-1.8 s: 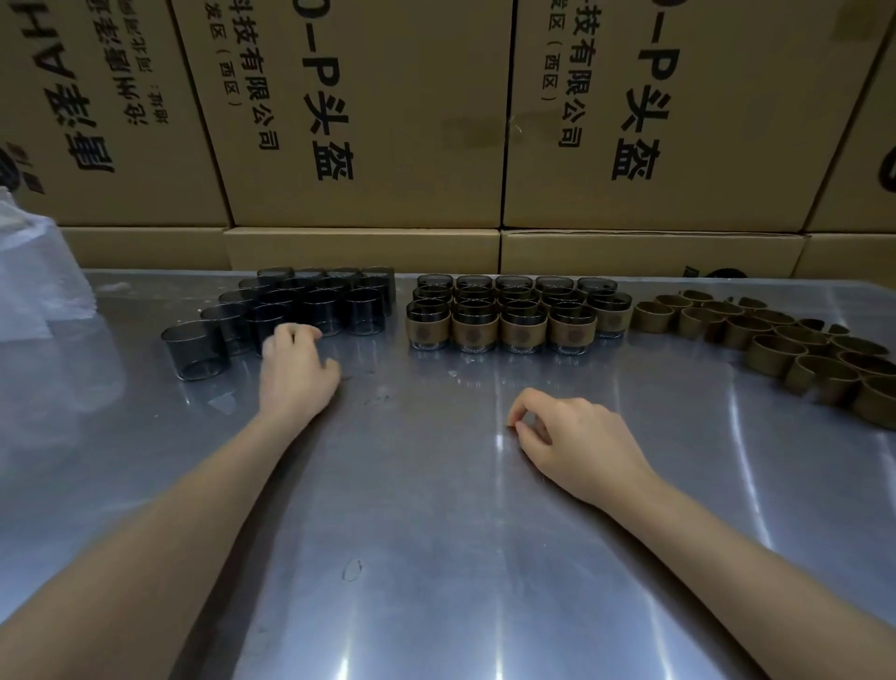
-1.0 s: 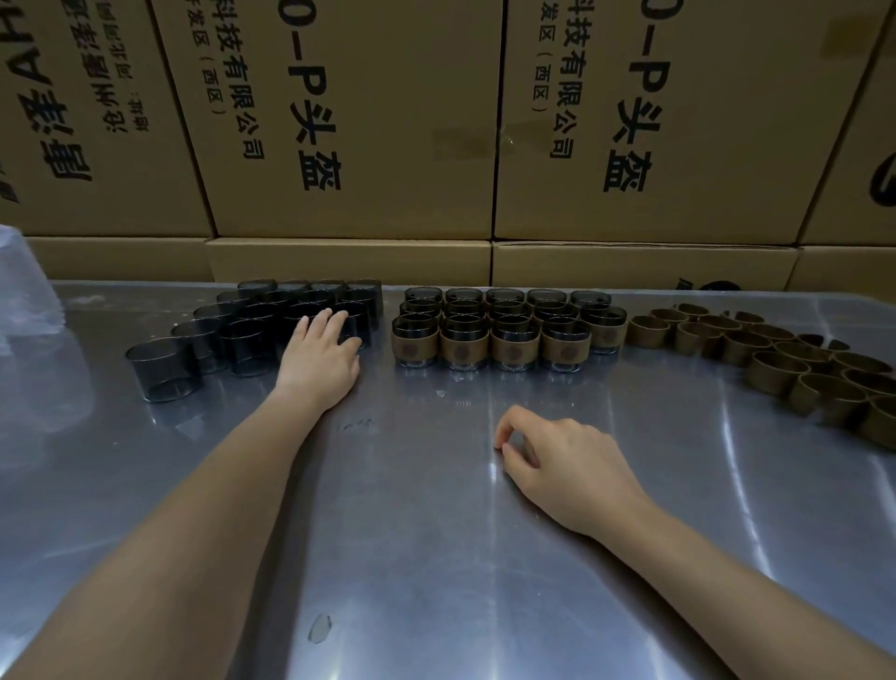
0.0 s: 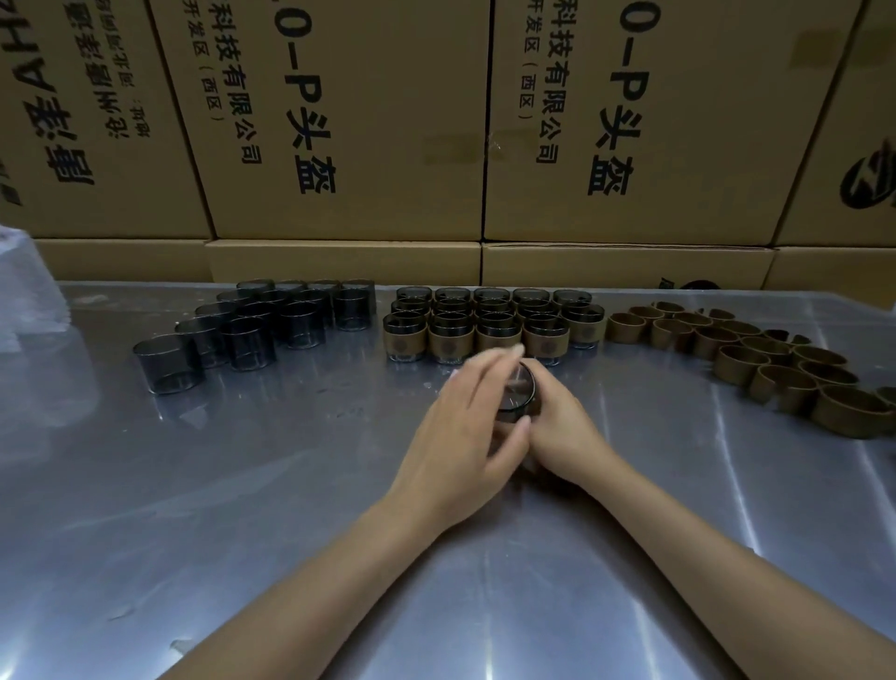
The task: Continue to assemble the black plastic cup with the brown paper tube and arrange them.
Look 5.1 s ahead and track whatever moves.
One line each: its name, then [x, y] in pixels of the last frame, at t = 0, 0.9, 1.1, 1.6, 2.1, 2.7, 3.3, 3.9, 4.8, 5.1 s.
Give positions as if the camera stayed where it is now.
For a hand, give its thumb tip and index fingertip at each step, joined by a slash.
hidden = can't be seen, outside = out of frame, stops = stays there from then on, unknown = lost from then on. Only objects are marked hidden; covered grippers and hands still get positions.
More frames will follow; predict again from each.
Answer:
dark translucent plastic cup: [514, 393] [494, 398] [500, 389] [500, 389] [500, 395] [502, 363] [513, 380] [542, 386] [507, 401] [506, 367]
left hand: [526, 417]/[520, 343] [478, 352]/[491, 368] [473, 358]/[498, 350] [531, 408]/[496, 358] [475, 352]/[498, 364] [536, 385]/[500, 331] [558, 381]/[533, 353] [526, 363]/[545, 341] [502, 344]/[512, 357] [467, 339]/[480, 356]
right hand: [483, 419]/[488, 369] [459, 436]/[483, 374] [466, 429]/[483, 377] [478, 428]/[486, 378] [461, 430]/[486, 383] [529, 326]/[465, 360] [526, 360]/[494, 386] [526, 362]/[505, 398] [519, 352]/[480, 386] [521, 354]/[515, 338]

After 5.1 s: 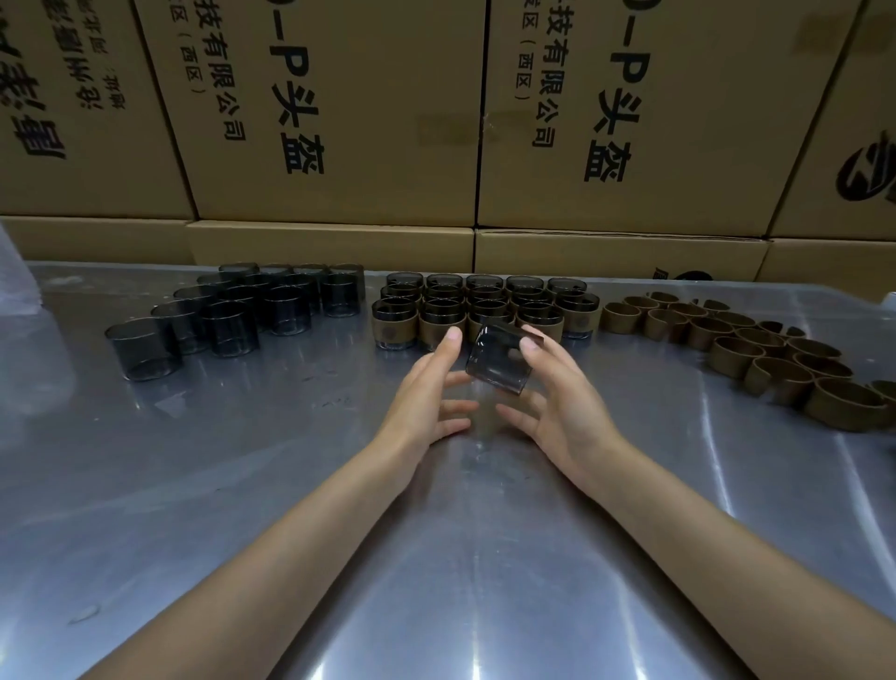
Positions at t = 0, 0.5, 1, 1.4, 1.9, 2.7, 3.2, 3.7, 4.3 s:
dark translucent plastic cup: [500, 356] [491, 374] [489, 374] [479, 375] [489, 376] [487, 401] stops
brown paper tube sleeve: [734, 358] [734, 358] [734, 358] [734, 358] [734, 358] [734, 358] [734, 358] [734, 354] [591, 338]
left hand: [460, 326]/[472, 344] [484, 374]/[473, 343] [490, 358]/[475, 336] [476, 378]/[466, 340] [492, 365]/[469, 348] [487, 365]/[469, 329] [458, 343]/[459, 336] [442, 349]/[456, 342] [451, 346]/[463, 343]
right hand: [515, 342]/[509, 326] [503, 342]/[484, 343] [493, 389]/[493, 332] [495, 347]/[475, 349] [495, 402]/[499, 341] [456, 437]/[489, 342] [632, 361]/[645, 346] [681, 360]/[720, 341] [544, 338]/[553, 362]

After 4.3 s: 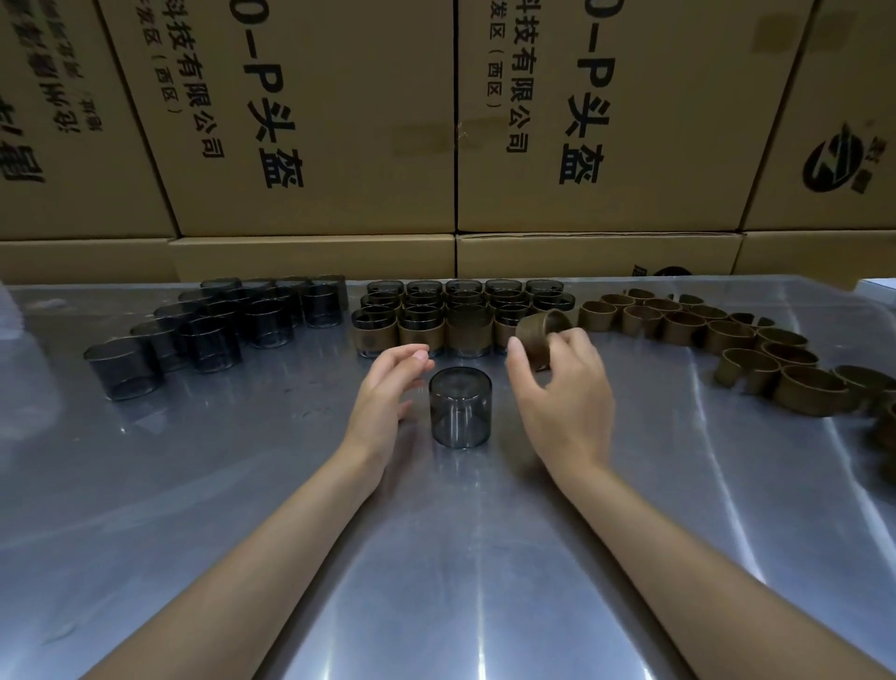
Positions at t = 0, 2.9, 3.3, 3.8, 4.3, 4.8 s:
dark translucent plastic cup: [461, 407] [478, 378] [462, 371] [475, 378] [483, 393] [459, 418]
brown paper tube sleeve: [543, 338] [468, 346] [453, 363] [465, 371] [469, 390] [451, 404]
left hand: [424, 351]/[436, 348] [448, 341]/[480, 349] [437, 340]/[458, 348] [469, 369]/[482, 380] [458, 389]/[495, 387] [430, 322]/[465, 396]
right hand: [514, 340]/[524, 363] [509, 328]/[481, 329] [480, 342]/[449, 350] [500, 355]/[456, 362] [537, 386]/[460, 381] [483, 318]/[473, 386]

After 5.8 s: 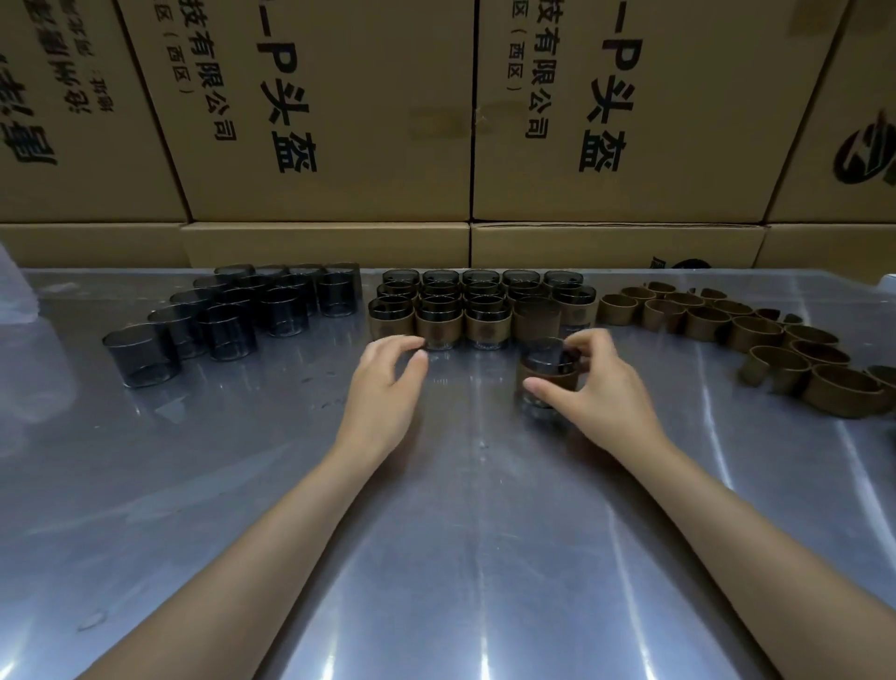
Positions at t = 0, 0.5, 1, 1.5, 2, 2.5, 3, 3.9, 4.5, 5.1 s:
dark translucent plastic cup: [549, 374] [593, 331] [586, 327] stops
brown paper tube sleeve: [549, 377] [593, 333] [586, 328] stops
dark translucent plastic cup: [141, 355] [141, 355] [141, 355] [141, 355] [141, 355] [166, 363] [472, 400] [489, 373] [481, 380] [481, 377]
left hand: [417, 350]/[428, 339] [382, 327]/[336, 307] [388, 332]/[361, 315] [384, 358]/[384, 345] [254, 374]/[238, 343] [207, 362]/[176, 360] [507, 413]/[480, 419] [524, 399]/[487, 338] [461, 331]/[476, 347] [526, 393]/[477, 344]
right hand: [523, 381]/[557, 344] [572, 325]/[622, 312] [569, 323]/[616, 307] [573, 346]/[593, 332] [452, 422]/[450, 423] [455, 423]/[450, 424] [448, 432]/[460, 399] [467, 412]/[475, 347] [441, 421]/[456, 353] [458, 427]/[459, 371]

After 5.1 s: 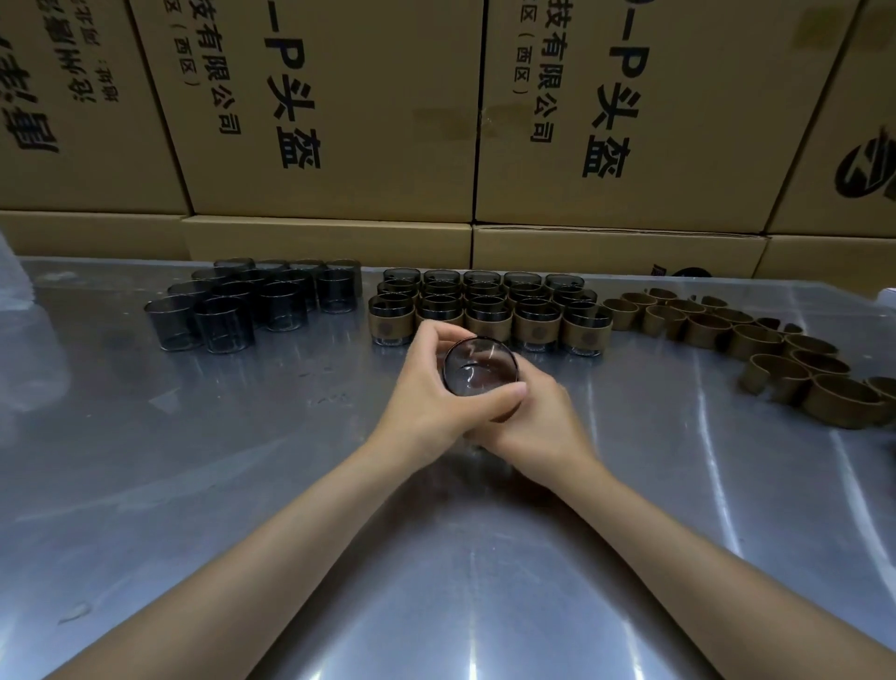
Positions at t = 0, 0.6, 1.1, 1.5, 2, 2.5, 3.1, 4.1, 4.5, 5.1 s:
dark translucent plastic cup: [482, 374] [486, 367] [481, 354] [505, 372] [502, 385] [532, 375] [496, 387] [482, 374] stops
left hand: [526, 392]/[478, 342] [475, 324]/[495, 331] [517, 383]/[487, 314] [556, 393]/[520, 320] [524, 335]/[519, 350] [514, 400]/[535, 328] [512, 334]/[511, 351] [465, 336]/[474, 341] [465, 393]/[466, 331] [464, 374]/[463, 349]
right hand: [456, 425]/[459, 369] [447, 397]/[476, 353] [505, 321]/[446, 355] [503, 346]/[471, 363] [506, 345]/[483, 382] [515, 349]/[487, 386] [508, 346]/[478, 380] [496, 372]/[493, 318] [487, 335]/[474, 355] [479, 372]/[483, 325]

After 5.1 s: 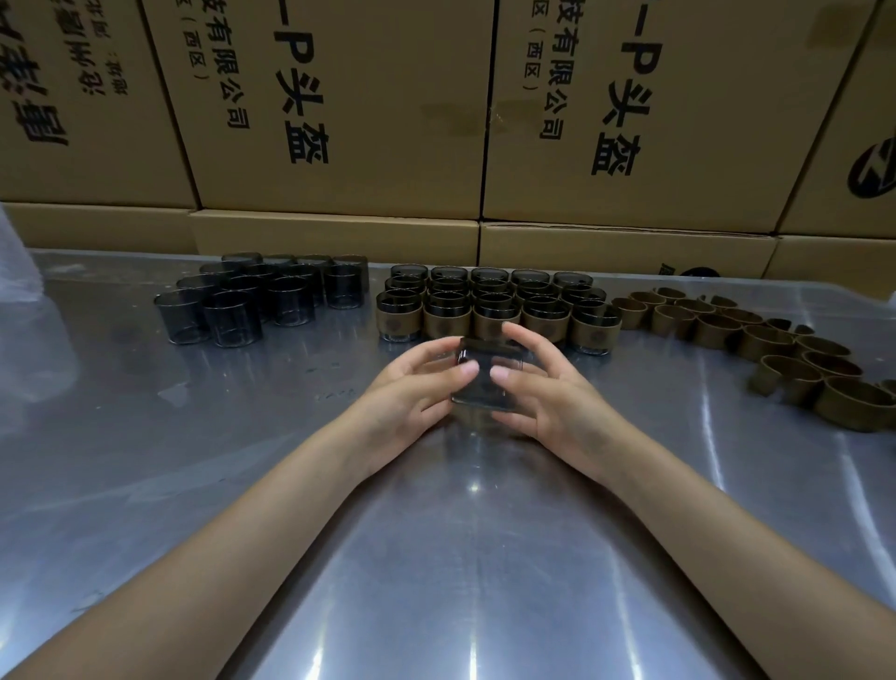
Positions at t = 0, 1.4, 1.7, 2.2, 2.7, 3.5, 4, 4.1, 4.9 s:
dark translucent plastic cup: [489, 373] [500, 394] [496, 395] [496, 395] [496, 395] [496, 395] [496, 395] [496, 395] [498, 385]
brown paper tube sleeve: [785, 379] [785, 379] [785, 379] [783, 378] [547, 343] [503, 362] [500, 362] [503, 365] [501, 343]
left hand: [474, 371]/[473, 345] [509, 372]/[490, 346] [454, 336]/[478, 346] [444, 334]/[475, 347] [480, 341]/[482, 336] [481, 354]/[499, 355] [489, 354]/[509, 358] [495, 359]/[519, 362] [501, 338]/[515, 337]
right hand: [490, 369]/[493, 322] [468, 409]/[506, 332] [634, 345]/[637, 335] [707, 368]/[725, 357] [498, 350]/[515, 317] [508, 361]/[497, 335] [511, 362]/[508, 335] [514, 364]/[507, 338] [483, 348]/[483, 336]

